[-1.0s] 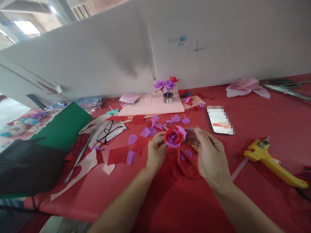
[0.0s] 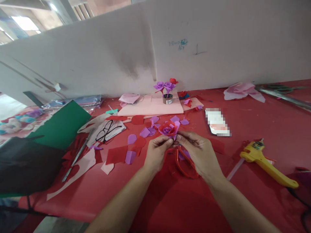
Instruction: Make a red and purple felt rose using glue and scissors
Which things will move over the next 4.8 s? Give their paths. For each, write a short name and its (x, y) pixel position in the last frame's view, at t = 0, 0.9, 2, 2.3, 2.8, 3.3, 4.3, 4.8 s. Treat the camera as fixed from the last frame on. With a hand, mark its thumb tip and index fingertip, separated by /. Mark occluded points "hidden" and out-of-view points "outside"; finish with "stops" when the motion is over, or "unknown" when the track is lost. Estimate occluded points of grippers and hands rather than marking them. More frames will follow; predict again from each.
red and purple felt rose: (169, 129) (176, 137) (169, 132) (169, 131) (169, 135) (168, 143) (172, 134) (177, 132)
left hand: (175, 141)/(173, 141) (172, 142)/(176, 140) (176, 142)/(172, 147) (177, 144)/(175, 145) (177, 147)/(176, 152) (173, 152)/(172, 144) (165, 136)/(166, 145) (166, 137)/(168, 135)
right hand: (177, 136)/(174, 132) (173, 143)/(171, 138) (178, 137)/(181, 135) (177, 139)/(180, 137) (178, 141)/(177, 135) (167, 154)/(165, 141) (174, 142)/(173, 136) (172, 140)/(173, 134)

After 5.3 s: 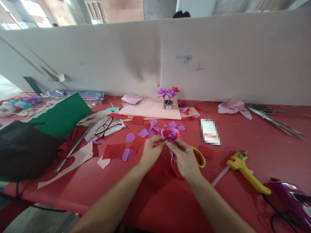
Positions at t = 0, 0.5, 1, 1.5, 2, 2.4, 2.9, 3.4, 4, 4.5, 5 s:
red and purple felt rose: (170, 134) (169, 132) (167, 137) (165, 137) (167, 137) (170, 137) (164, 131) (170, 133) (169, 133) (172, 139) (174, 135)
left hand: (168, 142)/(169, 143) (170, 142)/(169, 143) (171, 142)/(170, 141) (166, 140)/(166, 139) (165, 140)/(167, 138) (170, 141)/(172, 139) (170, 141)/(167, 142) (172, 144)/(170, 145) (171, 143)/(171, 139) (169, 144)/(172, 143) (163, 137)/(166, 134)
right hand: (167, 143)/(167, 139) (168, 142)/(170, 137) (167, 145)/(168, 141) (184, 135)/(179, 142) (179, 138)/(178, 136) (175, 141)/(173, 134) (168, 144)/(166, 135) (172, 140)/(170, 137) (169, 141)/(168, 137) (168, 144)/(168, 141) (171, 142)/(169, 140)

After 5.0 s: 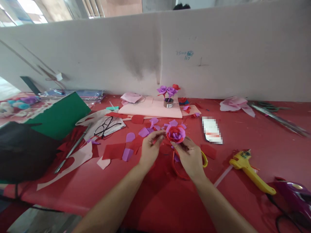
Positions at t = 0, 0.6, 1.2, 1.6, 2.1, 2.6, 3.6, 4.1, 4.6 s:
red and purple felt rose: (175, 134) (175, 140) (172, 140) (168, 138) (169, 143) (166, 142) stops
left hand: (164, 137)/(167, 133) (174, 157)/(166, 122) (173, 145)/(173, 139) (168, 140)/(169, 137) (171, 144)/(172, 140) (170, 143)/(170, 140) (168, 143)/(168, 140) stops
right hand: (172, 141)/(171, 139) (172, 146)/(171, 139) (171, 147)/(167, 145) (178, 137)/(175, 138) (176, 138)/(174, 139) (178, 137)/(176, 141) (173, 141)/(174, 140) stops

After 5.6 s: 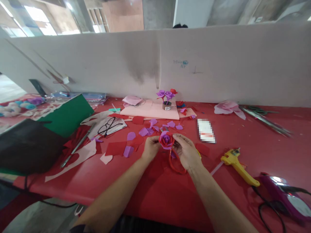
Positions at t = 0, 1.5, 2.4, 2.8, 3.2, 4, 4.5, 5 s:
red and purple felt rose: (166, 140) (162, 139) (161, 137) (160, 136) (160, 136) (163, 135) (164, 138) (163, 134)
left hand: (168, 142)/(168, 142) (160, 140)/(162, 138) (156, 139)/(158, 136) (157, 139)/(158, 135) (157, 138)/(157, 136) (162, 139)/(162, 136) (164, 141)/(163, 139) (159, 138)/(159, 136)
right hand: (173, 135)/(174, 136) (171, 137)/(171, 137) (169, 139)/(169, 139) (169, 139)/(169, 138) (168, 142)/(169, 137) (172, 138)/(175, 133) (173, 139)/(175, 132) (171, 136)/(171, 138)

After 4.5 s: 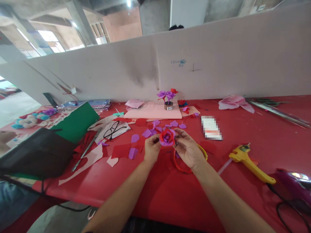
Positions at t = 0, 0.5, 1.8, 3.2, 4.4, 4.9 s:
right hand: (175, 138)/(177, 130) (172, 135)/(173, 136) unknown

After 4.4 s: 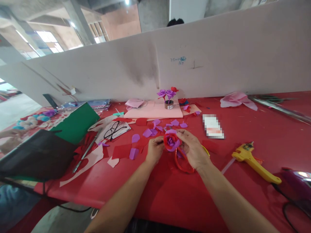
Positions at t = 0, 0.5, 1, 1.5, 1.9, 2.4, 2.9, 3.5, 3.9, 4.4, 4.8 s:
red and purple felt rose: (171, 140) (170, 142) (170, 146) (168, 145) (169, 144) (169, 146) (168, 142) (170, 145) (169, 143) (167, 137) (166, 136)
left hand: (170, 142)/(172, 141) (170, 142)/(171, 140) (173, 145)/(173, 148) (171, 145)/(172, 145) (170, 147)/(174, 146) (169, 147)/(175, 142) (169, 144)/(174, 139) (169, 147)/(176, 143) (169, 147)/(175, 143) (168, 142)/(170, 141) (167, 139)/(168, 138)
right hand: (177, 133)/(176, 133) (175, 135)/(176, 136) (174, 136)/(172, 135) (174, 136)/(173, 138) (172, 135)/(172, 136) (173, 136)/(173, 139) (172, 138)/(173, 137) (172, 136)/(174, 136) (174, 135)/(174, 137) (179, 129)/(178, 134) (173, 135)/(175, 137)

